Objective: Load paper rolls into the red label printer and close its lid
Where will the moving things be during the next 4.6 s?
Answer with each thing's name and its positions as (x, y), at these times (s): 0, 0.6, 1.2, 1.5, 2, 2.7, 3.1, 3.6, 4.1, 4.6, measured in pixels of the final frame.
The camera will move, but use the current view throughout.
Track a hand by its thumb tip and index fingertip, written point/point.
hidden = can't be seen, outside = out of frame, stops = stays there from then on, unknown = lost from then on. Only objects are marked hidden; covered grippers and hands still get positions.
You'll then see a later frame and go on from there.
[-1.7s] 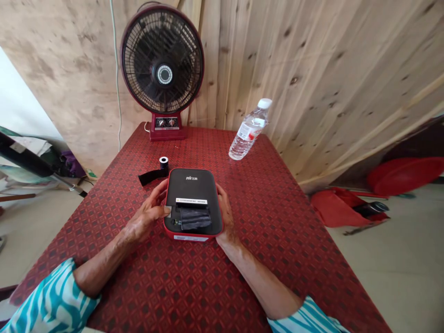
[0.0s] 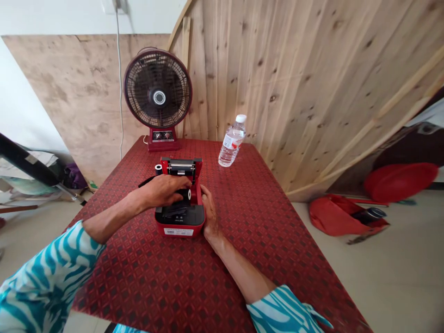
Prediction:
black paper roll with white core: (182, 194) (138, 176) (141, 176) (142, 176) stops
black paper roll with white core: (159, 170) (159, 170) (155, 168) (153, 167) (176, 191) (181, 197) stops
left hand: (180, 197)/(192, 189) (140, 176)/(141, 169) unknown

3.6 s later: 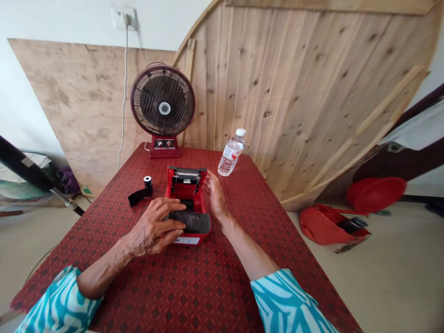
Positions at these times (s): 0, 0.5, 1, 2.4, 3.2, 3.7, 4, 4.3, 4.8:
black paper roll with white core: (186, 204) (186, 204) (186, 204) (186, 204) (186, 204) (186, 204) (184, 204) (189, 203) (156, 166)
left hand: (179, 230)/(186, 228) (176, 233)/(184, 228) (170, 203)/(167, 188) (167, 215)/(170, 192) (167, 216)/(171, 194) (179, 202)/(185, 197) (182, 206)/(188, 206) (184, 207)/(195, 199) (158, 167)/(155, 160)

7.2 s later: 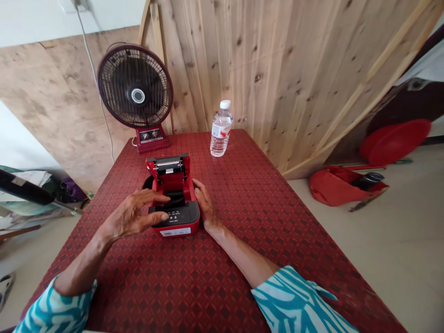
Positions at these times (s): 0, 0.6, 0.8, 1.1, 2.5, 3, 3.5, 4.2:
left hand: (166, 212)/(169, 200) (166, 222)/(172, 221) (165, 226)/(172, 222) (165, 230)/(173, 223) (153, 207)/(156, 183) (154, 210)/(159, 187) (154, 211)/(158, 186) (174, 194)/(180, 194)
right hand: (196, 188)/(191, 179) (195, 189)/(191, 180) (198, 178)/(193, 170) (198, 160)/(187, 160) unknown

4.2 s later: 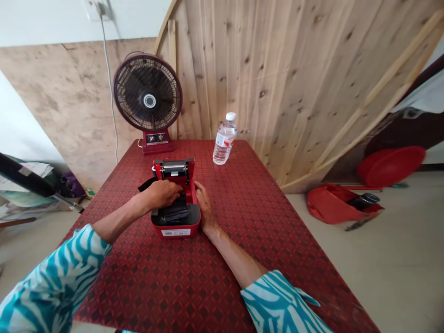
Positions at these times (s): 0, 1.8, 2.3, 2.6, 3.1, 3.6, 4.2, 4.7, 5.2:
black paper roll with white core: (176, 198) hidden (141, 180) stops
black paper roll with white core: (154, 170) (151, 168) (170, 189) (176, 195) stops
left hand: (177, 195)/(182, 196) (155, 168)/(152, 165) (171, 199)/(172, 188) (179, 200)/(180, 197) (174, 212)/(176, 203) (172, 219)/(178, 218) (167, 224)/(176, 221) (156, 195)/(153, 183) (159, 198)/(159, 181)
right hand: (198, 189)/(192, 182) (197, 189)/(192, 181) (198, 189)/(192, 181) (198, 188)/(191, 181) (198, 188)/(192, 181) (197, 188)/(192, 181) (206, 169)/(191, 173) (195, 190)/(192, 183) (196, 192)/(192, 181)

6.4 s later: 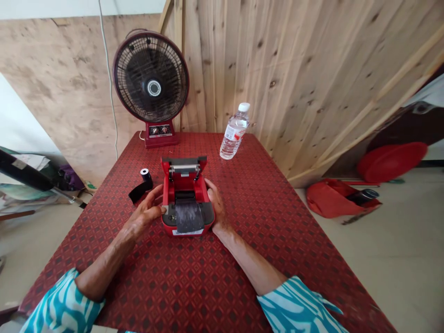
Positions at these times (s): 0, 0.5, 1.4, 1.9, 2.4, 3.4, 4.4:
black paper roll with white core: (146, 178) (146, 178) (146, 178) (146, 178) (146, 178) (173, 191) (192, 197)
black paper roll with white core: (185, 196) (185, 196) (181, 185) (153, 160) (158, 169) stops
left hand: (164, 208)/(168, 186) (166, 201)/(169, 183) (179, 189)/(187, 171) (155, 161)/(151, 155) unknown

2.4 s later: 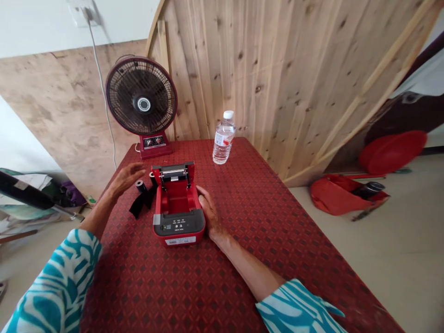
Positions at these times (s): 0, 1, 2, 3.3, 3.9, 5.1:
black paper roll with white core: (142, 189) (161, 199) (180, 205) (175, 209) hidden hidden
right hand: (200, 196)/(195, 187) (200, 195)/(194, 186) (200, 195)/(194, 186) (204, 176)/(194, 180) (197, 194)/(195, 192) (201, 193)/(196, 184)

